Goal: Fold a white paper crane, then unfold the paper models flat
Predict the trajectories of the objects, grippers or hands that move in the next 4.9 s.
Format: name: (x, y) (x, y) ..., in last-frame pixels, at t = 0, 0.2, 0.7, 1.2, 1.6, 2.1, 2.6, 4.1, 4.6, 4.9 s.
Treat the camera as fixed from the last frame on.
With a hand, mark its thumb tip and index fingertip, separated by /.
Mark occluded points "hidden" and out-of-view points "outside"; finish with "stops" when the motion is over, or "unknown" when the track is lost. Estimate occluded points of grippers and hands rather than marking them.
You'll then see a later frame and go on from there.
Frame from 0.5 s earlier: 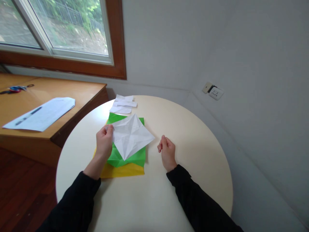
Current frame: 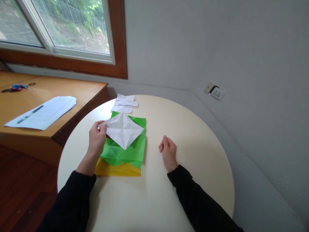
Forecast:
white creased paper square: (124, 130) (121, 128) (123, 136) (123, 136) (125, 137) (124, 134) (116, 126) (120, 105) (122, 109) (122, 109)
green creased paper sheet: (124, 147) (124, 147) (124, 147) (124, 145) (123, 145) (121, 143) (120, 133) (120, 105) stops
yellow paper sheet: (118, 169) (118, 169) (118, 169) (113, 168) (114, 169) (114, 173) (116, 165) (131, 123) (132, 117) (133, 117)
left hand: (107, 124)/(107, 123) (106, 125)/(104, 122) (101, 128)/(100, 126) (108, 131)/(103, 127) (113, 133)/(105, 125) (113, 133)/(103, 119) (103, 127)/(101, 122) (113, 113)/(111, 109) (115, 112)/(113, 110) unknown
right hand: (165, 136)/(163, 146) (164, 136)/(163, 146) (160, 137)/(158, 146) (148, 143)/(144, 138) (145, 146)/(142, 139) (145, 147)/(143, 137) (155, 140)/(155, 132) (157, 138)/(157, 131) (159, 137)/(159, 130) (169, 131)/(172, 127)

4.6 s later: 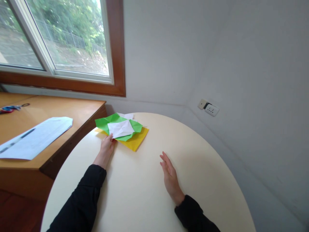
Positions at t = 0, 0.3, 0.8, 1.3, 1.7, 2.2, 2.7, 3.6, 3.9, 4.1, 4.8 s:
right hand: (163, 161)/(162, 153) (172, 154)/(174, 147) (171, 154)/(174, 146) (164, 161)/(165, 149) (154, 172)/(155, 156) (150, 179)/(150, 160) (149, 183)/(147, 164) (149, 182)/(147, 163) unknown

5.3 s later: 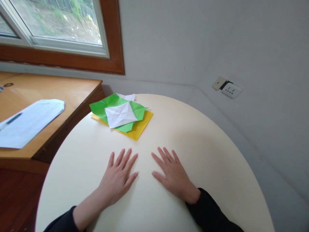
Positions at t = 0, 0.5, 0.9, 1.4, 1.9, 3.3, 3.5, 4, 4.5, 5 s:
left hand: (136, 172)/(138, 154) (135, 173)/(138, 155) (135, 172)/(138, 155) (135, 172)/(137, 155) (121, 141)/(123, 135) (131, 134)/(132, 129) (130, 133)/(130, 128) (129, 133)/(130, 128) stops

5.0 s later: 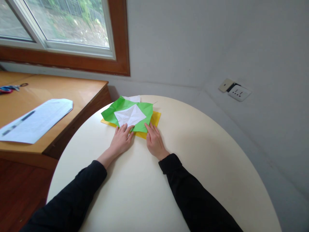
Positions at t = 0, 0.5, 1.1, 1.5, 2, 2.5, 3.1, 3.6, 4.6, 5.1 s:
white creased paper square: (130, 116) (130, 116) (131, 116) (133, 118) (133, 118) (133, 118) (134, 116) (140, 119) (139, 126) (136, 127)
green creased paper sheet: (129, 113) (129, 113) (131, 113) (133, 115) (134, 115) (135, 115) (135, 115) (154, 110) (181, 122) (178, 141)
left hand: (133, 132)/(134, 126) (132, 132)/(132, 125) (127, 131)/(129, 122) (129, 132)/(129, 124) (127, 131)/(129, 129) (129, 132)/(129, 129) (126, 129)/(127, 128) (126, 129)/(127, 131) (132, 132)/(129, 128) (129, 131)/(128, 128)
right hand: (148, 134)/(144, 123) (149, 134)/(144, 123) (151, 133)/(146, 123) (150, 131)/(147, 130) (151, 131)/(150, 126) (150, 131)/(151, 121) (152, 130)/(148, 125) (163, 125)/(163, 118) (194, 137)/(203, 131) (205, 159)/(205, 148)

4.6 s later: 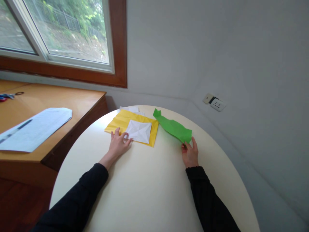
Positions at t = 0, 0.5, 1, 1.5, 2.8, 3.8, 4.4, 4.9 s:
green creased paper sheet: (173, 128) (171, 144) (175, 160) (170, 188) (163, 190) (165, 177) (161, 173) (153, 179)
left hand: (131, 139)/(128, 135) (128, 137)/(127, 134) (126, 138)/(126, 135) (125, 138)/(125, 135) (147, 164)/(150, 153) (143, 164)/(150, 147) (145, 161)/(147, 143) (145, 157)/(144, 141)
right hand: (185, 141)/(192, 136) (194, 159)/(194, 150) (205, 174)/(198, 165) (209, 183)/(199, 176) (170, 219)/(181, 182) (182, 201)/(174, 191) (174, 196)/(169, 186) (164, 208)/(156, 210)

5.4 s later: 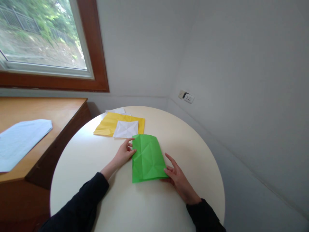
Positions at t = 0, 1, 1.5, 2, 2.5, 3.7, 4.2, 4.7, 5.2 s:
green creased paper sheet: (148, 159) (148, 161) (150, 160) (149, 161) (146, 158) (144, 154) (141, 154) (138, 152) (134, 149)
left hand: (137, 150)/(135, 140) (140, 155)/(142, 148) (138, 155)/(142, 151) (137, 152)/(141, 148) (146, 187)/(158, 170) (136, 167)/(137, 157) (146, 172)/(150, 164) (142, 167)/(142, 158) (139, 161)/(139, 154)
right hand: (164, 167)/(164, 155) (160, 176)/(156, 167) (163, 176)/(159, 168) (166, 175)/(159, 173) (154, 181)/(148, 176) (151, 165)/(150, 163) (151, 165)/(149, 163) (159, 159)/(153, 151) (153, 148)/(149, 142)

